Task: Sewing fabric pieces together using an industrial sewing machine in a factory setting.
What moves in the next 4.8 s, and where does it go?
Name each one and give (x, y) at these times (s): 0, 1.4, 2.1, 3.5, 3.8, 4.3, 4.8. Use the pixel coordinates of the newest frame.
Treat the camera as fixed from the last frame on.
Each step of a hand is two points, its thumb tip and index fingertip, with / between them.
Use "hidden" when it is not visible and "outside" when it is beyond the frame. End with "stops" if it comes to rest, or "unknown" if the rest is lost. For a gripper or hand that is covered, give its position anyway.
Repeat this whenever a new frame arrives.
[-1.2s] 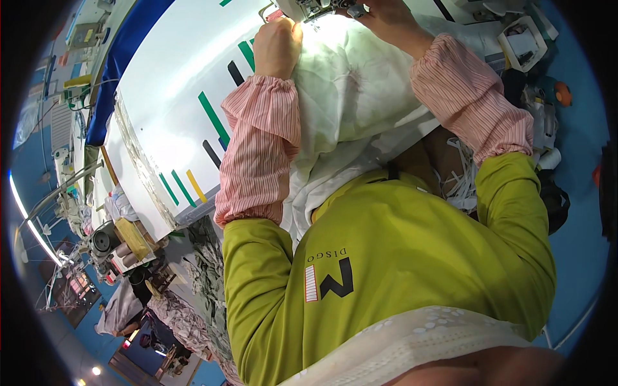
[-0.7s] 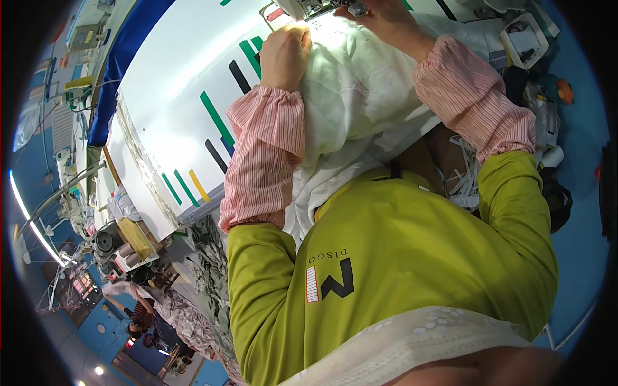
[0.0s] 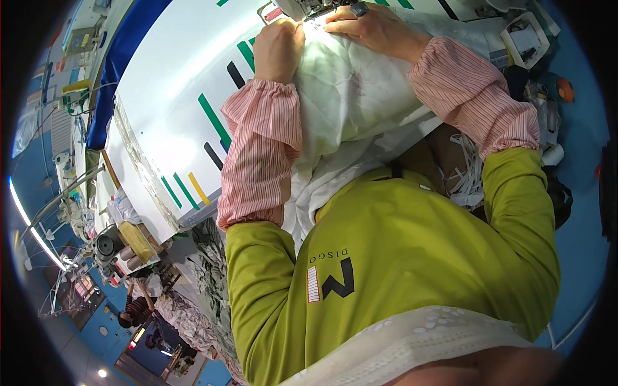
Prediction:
pale mint fabric piece: (352, 92) (370, 110) (194, 138) (208, 98) (228, 147) (234, 191) (230, 143)
narrow white fabric strip: hidden hidden hidden (331, 170) (331, 170) (334, 185) (306, 203)
left hand: (304, 26)/(296, 32) (312, 173)/(293, 157) unknown
right hand: (340, 32)/(338, 28) (408, 56)/(391, 27) (328, 131)/(322, 102) (358, 107)/(352, 94) (385, 142)/(382, 132) (341, 197)/(348, 188) (321, 262)/(316, 250)

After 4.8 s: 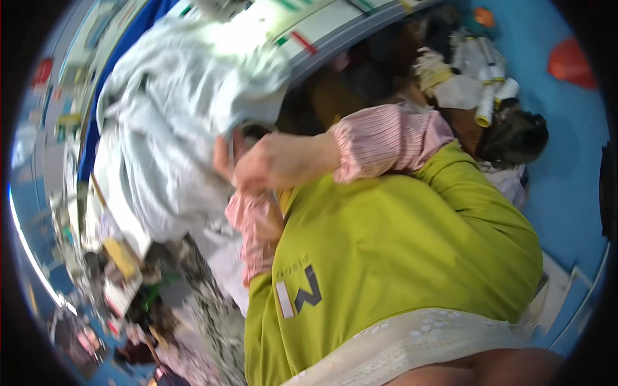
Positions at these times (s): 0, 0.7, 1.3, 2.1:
pale mint fabric piece: (183, 116) (183, 129) (184, 164) (184, 180)
narrow white fabric strip: (238, 145) (229, 136) (221, 129) (214, 145)
black thread snips: hidden hidden (308, 18) (233, 124)
left hand: (223, 140)/(220, 130) (197, 142)/(204, 130) (216, 137)/(221, 131) (225, 136)/(231, 129)
right hand: (255, 195)/(250, 187) outside (311, 17)/(300, 8) (246, 127)/(220, 118)

